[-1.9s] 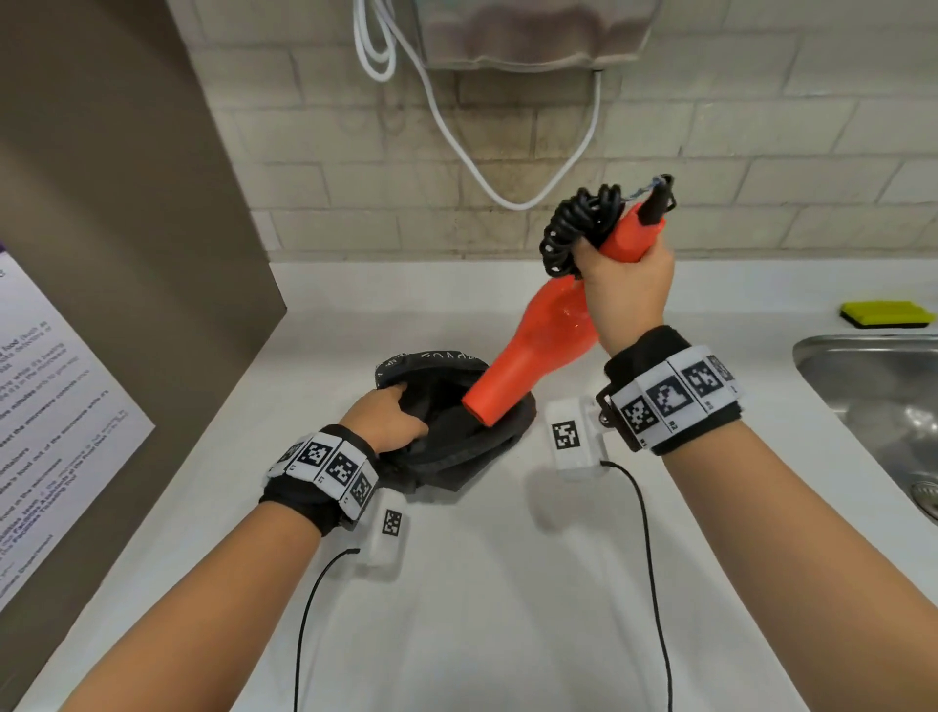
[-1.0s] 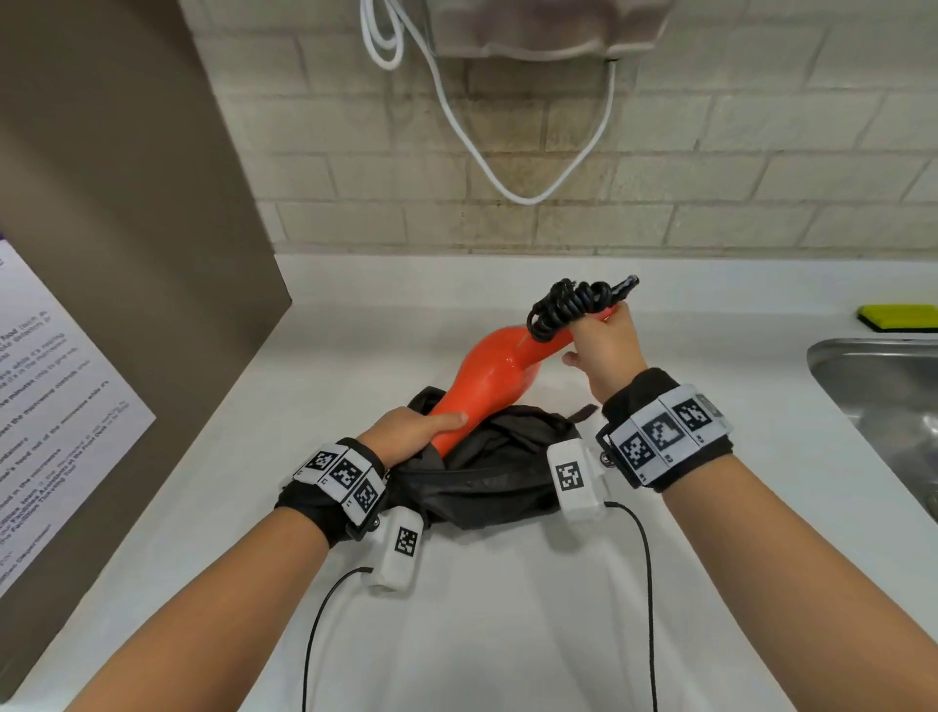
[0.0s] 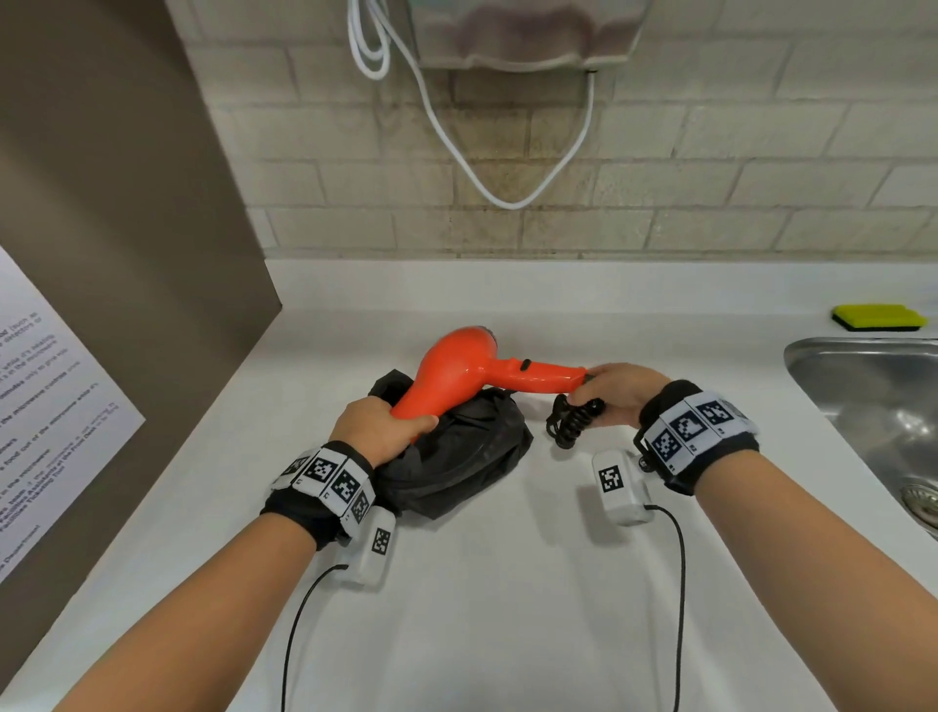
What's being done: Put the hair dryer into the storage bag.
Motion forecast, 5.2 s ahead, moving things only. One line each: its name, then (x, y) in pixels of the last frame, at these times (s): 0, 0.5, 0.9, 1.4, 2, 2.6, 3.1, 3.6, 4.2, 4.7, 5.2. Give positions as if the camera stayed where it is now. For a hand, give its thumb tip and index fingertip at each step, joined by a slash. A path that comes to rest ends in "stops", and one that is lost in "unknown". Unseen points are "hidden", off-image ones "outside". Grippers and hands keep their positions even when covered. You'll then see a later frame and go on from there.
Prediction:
orange hair dryer with coiled black cord: (460, 367) (466, 366) (475, 357) (502, 319) (533, 260) (524, 324) (539, 317) (535, 323) (517, 320) (543, 318) (559, 332)
black zippered storage bag: (454, 452) (454, 452) (454, 452) (454, 452) (505, 467) (514, 443) (518, 436) (521, 446) (541, 374) (573, 351) (582, 370)
left hand: (434, 416)/(406, 435) (436, 419)/(408, 437) (434, 419)/(410, 427) (416, 428)/(405, 366) (454, 446)/(482, 391) (424, 414)/(418, 402) (409, 366)/(438, 355) (418, 357)/(433, 338) (449, 285)/(485, 265) (530, 283)/(549, 238) (548, 354)/(561, 247)
right hand: (572, 410)/(566, 400) (590, 363)/(578, 412) (574, 396)/(574, 409) (571, 420)/(574, 404) (523, 427)/(513, 402) (574, 445)/(558, 424) (582, 431)/(581, 415) (590, 430)/(582, 409) (604, 390)/(586, 375) (605, 389)/(587, 377) (599, 409)/(589, 393)

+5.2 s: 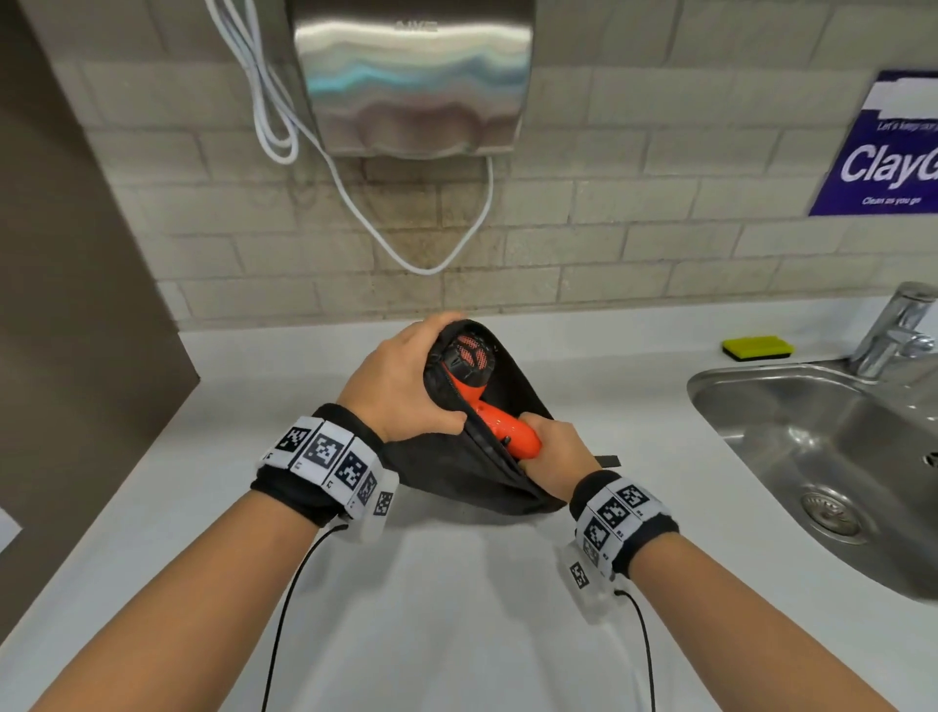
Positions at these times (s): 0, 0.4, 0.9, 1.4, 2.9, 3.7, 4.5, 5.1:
orange hair dryer with coiled black cord: (475, 391) (418, 372) (412, 404) hidden hidden hidden hidden hidden
black zippered storage bag: (463, 446) (458, 424) (474, 456) (467, 437) (455, 451) (463, 466) (448, 485) (493, 447)
left hand: (463, 416)/(466, 314) (420, 406)/(410, 318) (420, 446)/(407, 358) (394, 366)/(401, 361) (404, 379)/(409, 350) (432, 404)/(437, 363) (412, 375)/(427, 367) (482, 379)/(476, 373)
right hand: (522, 460)/(511, 445) (541, 419)/(561, 424) (551, 390)/(547, 393) (564, 368)/(559, 365) (509, 377)/(499, 381) (436, 389)/(450, 411) (476, 368)/(471, 398) (519, 356)/(518, 391)

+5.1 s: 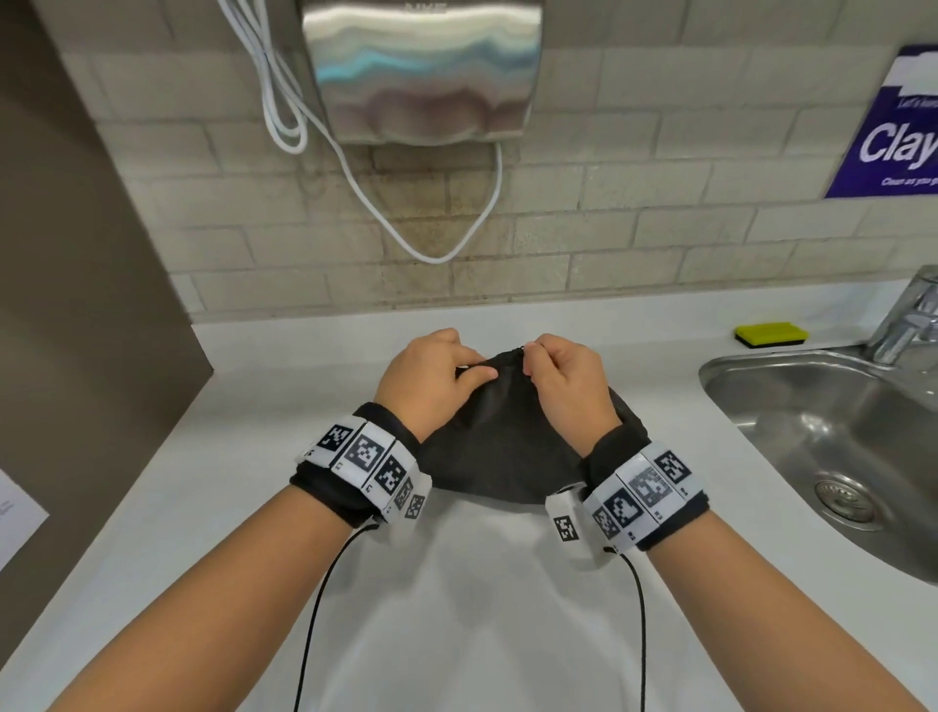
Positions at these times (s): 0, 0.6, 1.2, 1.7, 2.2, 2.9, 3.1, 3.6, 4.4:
black zippered storage bag: (506, 433) (509, 445) (491, 436) (471, 398) (345, 404) (284, 410) (287, 414) (290, 407) (268, 394)
left hand: (494, 365)/(488, 360) (464, 361)/(468, 361) (429, 420)/(446, 416) (350, 364)/(370, 348) (198, 368)/(230, 356) (171, 349)/(181, 351) (184, 353)/(202, 351) (230, 374)/(223, 348) (180, 436)/(215, 369)
right hand: (531, 342)/(531, 376) (622, 424)/(628, 441) (585, 426)/(567, 430) (583, 312)/(568, 306) (434, 316)/(424, 309) (370, 325)/(358, 336) (371, 351)/(362, 349) (348, 388)/(347, 354) (310, 425)/(307, 392)

